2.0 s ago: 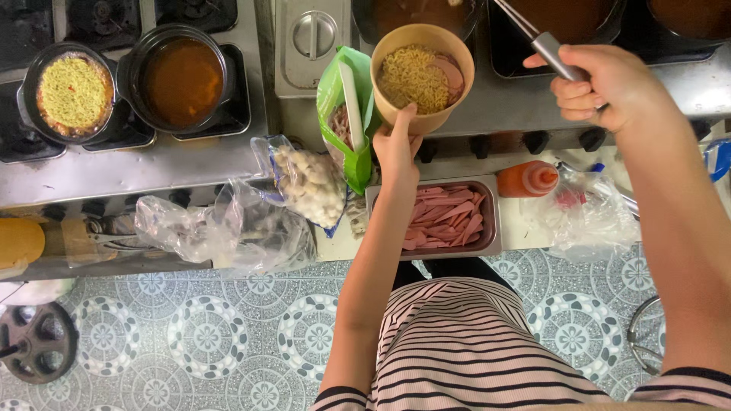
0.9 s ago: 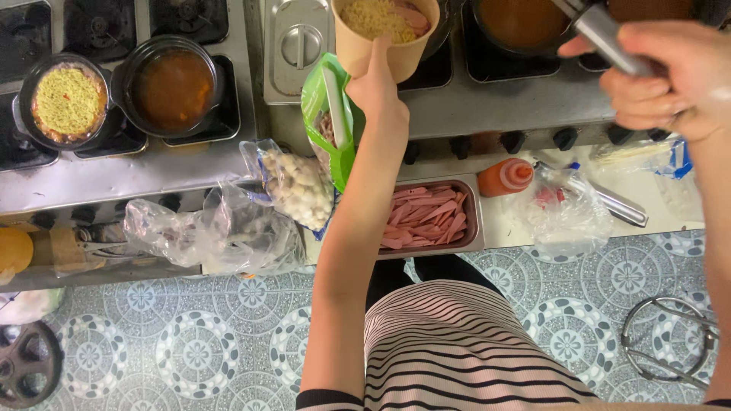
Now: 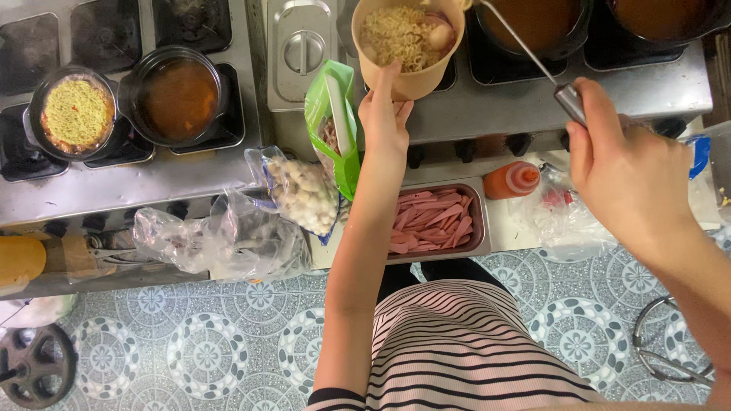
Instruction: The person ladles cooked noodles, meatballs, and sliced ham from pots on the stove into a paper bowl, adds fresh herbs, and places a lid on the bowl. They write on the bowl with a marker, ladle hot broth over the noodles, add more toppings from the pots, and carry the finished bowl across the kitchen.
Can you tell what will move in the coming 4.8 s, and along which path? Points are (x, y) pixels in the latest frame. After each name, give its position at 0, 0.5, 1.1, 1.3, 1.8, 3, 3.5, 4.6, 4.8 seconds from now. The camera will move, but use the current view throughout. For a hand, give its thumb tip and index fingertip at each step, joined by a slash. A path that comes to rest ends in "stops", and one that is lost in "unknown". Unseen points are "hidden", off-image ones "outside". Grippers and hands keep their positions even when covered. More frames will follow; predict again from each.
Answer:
paper bowl of noodles and meatballs: (408, 42) (410, 37) (420, 55) (422, 73) (423, 100) (412, 100) (415, 70) (422, 74) (423, 79)
metal skimmer ladle: (523, 48) (476, 53) outside outside outside (470, 28) (482, 89) (544, 47) (552, 21)
left hand: (392, 67)/(393, 74) (393, 72)/(396, 74) (404, 93)/(403, 97) (407, 113)/(403, 114) (408, 138)/(402, 135) (397, 136)/(394, 133) (399, 112)/(398, 112) (410, 113)/(406, 112) (413, 117)/(408, 116)
right hand: (579, 123)/(587, 85) (529, 129)/(536, 98) (548, 78)/(538, 60) (560, 35)/(547, 19) (514, 37)/(513, 17) (531, 72)/(506, 84) (537, 161)/(541, 131) (554, 110)/(552, 79) (563, 69)/(554, 46)

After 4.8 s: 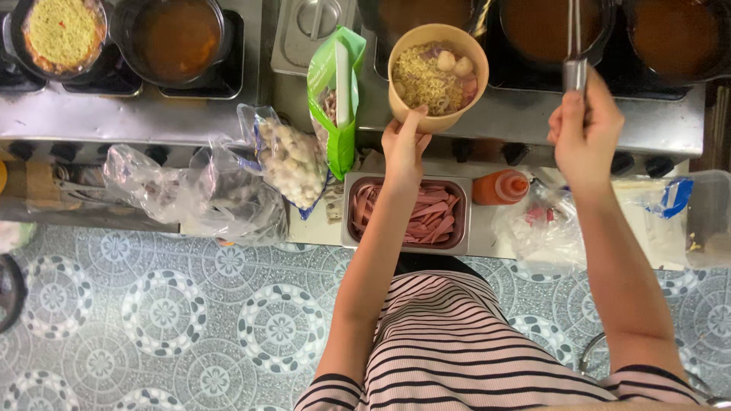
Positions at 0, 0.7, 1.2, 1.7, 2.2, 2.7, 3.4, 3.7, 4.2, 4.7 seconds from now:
paper bowl of noodles and meatballs: (437, 75) (424, 130) (412, 162) (433, 191) (525, 353) outside outside outside outside outside
metal skimmer ladle: (574, 37) (454, 34) (470, 77) (505, 143) (505, 143) hidden hidden hidden hidden hidden
left hand: (421, 110)/(416, 109) (407, 170)/(399, 161) (395, 202)/(388, 187) (405, 230)/(403, 212) (488, 350)/(488, 322) outside outside outside outside outside
right hand: (572, 90)/(568, 67) (482, 85)/(493, 56) (460, 103)/(479, 73) (524, 149)/(525, 140) (544, 383)/(527, 365) outside outside outside outside outside

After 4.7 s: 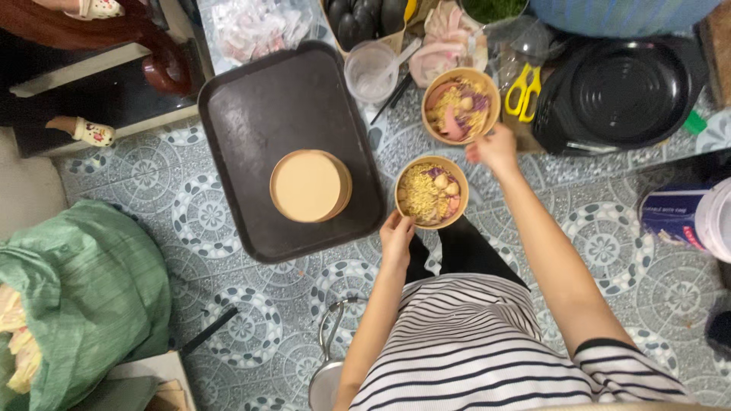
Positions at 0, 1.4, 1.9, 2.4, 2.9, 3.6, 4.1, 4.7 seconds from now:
paper bowl of noodles and meatballs: (432, 192) (419, 152) stops
paper bowl of noodles and ham: (460, 106) (447, 72) stops
left hand: (414, 205)/(410, 196) (417, 168)/(406, 164) (427, 150)/(415, 149) (432, 145)/(419, 144) (426, 155)/(411, 153) (421, 162)/(406, 159) (395, 176)/(385, 174) (397, 176)/(386, 174)
right hand: (470, 126)/(470, 126) (464, 70)/(451, 62) (456, 53)/(446, 47) outside outside outside (444, 122)/(436, 113) (426, 167)/(422, 160)

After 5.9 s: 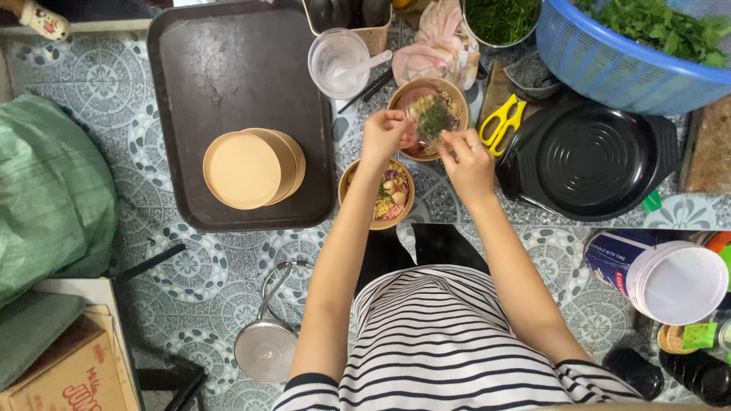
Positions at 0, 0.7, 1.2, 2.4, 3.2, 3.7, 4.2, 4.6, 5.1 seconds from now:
paper bowl of noodles and ham: (428, 118) (428, 118) (428, 118) (428, 118) (428, 107) (429, 85) (428, 87) (427, 88) (426, 81)
clear plastic lid: (432, 121) (437, 109) (488, 143) (422, 104) (429, 103) (428, 82) (427, 86) (426, 88) (426, 82)
left hand: (418, 104)/(413, 102) (413, 103)/(420, 98) (446, 129)/(457, 123) (392, 83)/(387, 93) (405, 107)/(401, 103) (414, 95)/(407, 96) (410, 96)/(407, 109) (407, 100)/(413, 111) (393, 94)/(383, 98)
right hand: (436, 149)/(443, 136) (475, 98)/(484, 77) (518, 141)/(514, 103) (443, 51)/(437, 38) (453, 115)/(443, 118) (445, 100)/(440, 102) (431, 111)/(429, 113) (437, 105)/(433, 110) (446, 96)/(455, 91)

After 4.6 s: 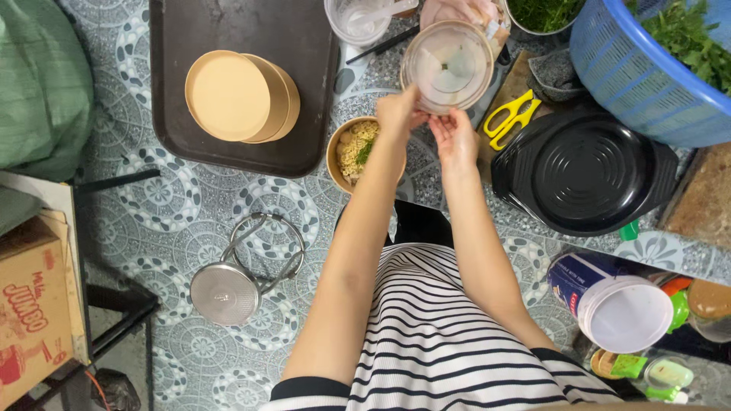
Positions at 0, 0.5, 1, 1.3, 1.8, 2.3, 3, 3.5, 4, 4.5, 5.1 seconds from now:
paper bowl of noodles and ham: (448, 67) (449, 59) (445, 49) (439, 67) (435, 79) stops
clear plastic lid: (447, 66) (448, 59) (443, 48) (439, 68) (435, 86) (433, 86) (436, 75) stops
left hand: (424, 75)/(426, 89) (411, 65)/(399, 66) (408, 43)/(399, 10) (406, 36)/(403, 43) (424, 39)/(413, 49) (438, 35)/(437, 32) (434, 93)/(408, 51) unknown
right hand: (453, 89)/(448, 94) (465, 81)/(475, 79) (492, 34)/(502, 4) (482, 21)/(487, 26) (458, 39)/(480, 66) (442, 33)/(465, 47) (476, 69)/(480, 47) unknown

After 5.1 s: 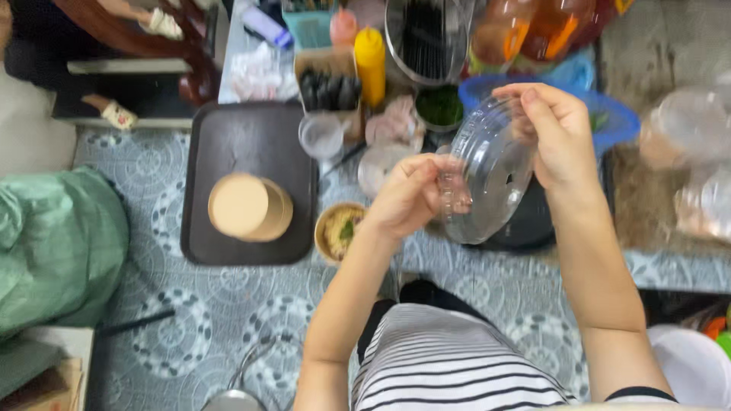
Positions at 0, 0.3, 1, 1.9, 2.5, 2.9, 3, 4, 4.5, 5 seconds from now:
clear plastic lid: (491, 169) (463, 261) (441, 202) (395, 57) (382, 253) (354, 221) (353, 221) (349, 225) (345, 226) (342, 225)
left hand: (429, 166)/(454, 168) (435, 268)/(450, 264) (442, 212)/(444, 211) (334, 89)/(339, 87) (349, 278)/(352, 275) (336, 243)/(329, 243) (334, 241)/(326, 241) (318, 234)/(308, 219) (334, 244)/(334, 244) (324, 239)/(316, 235)
right hand: (529, 95)/(506, 97) (481, 198)/(472, 183) (522, 179)/(524, 179) outside (407, 230)/(403, 215) (373, 197)/(367, 180) (370, 196)/(362, 180) (362, 206)/(347, 192) (353, 202)/(335, 189) (349, 201)/(330, 188)

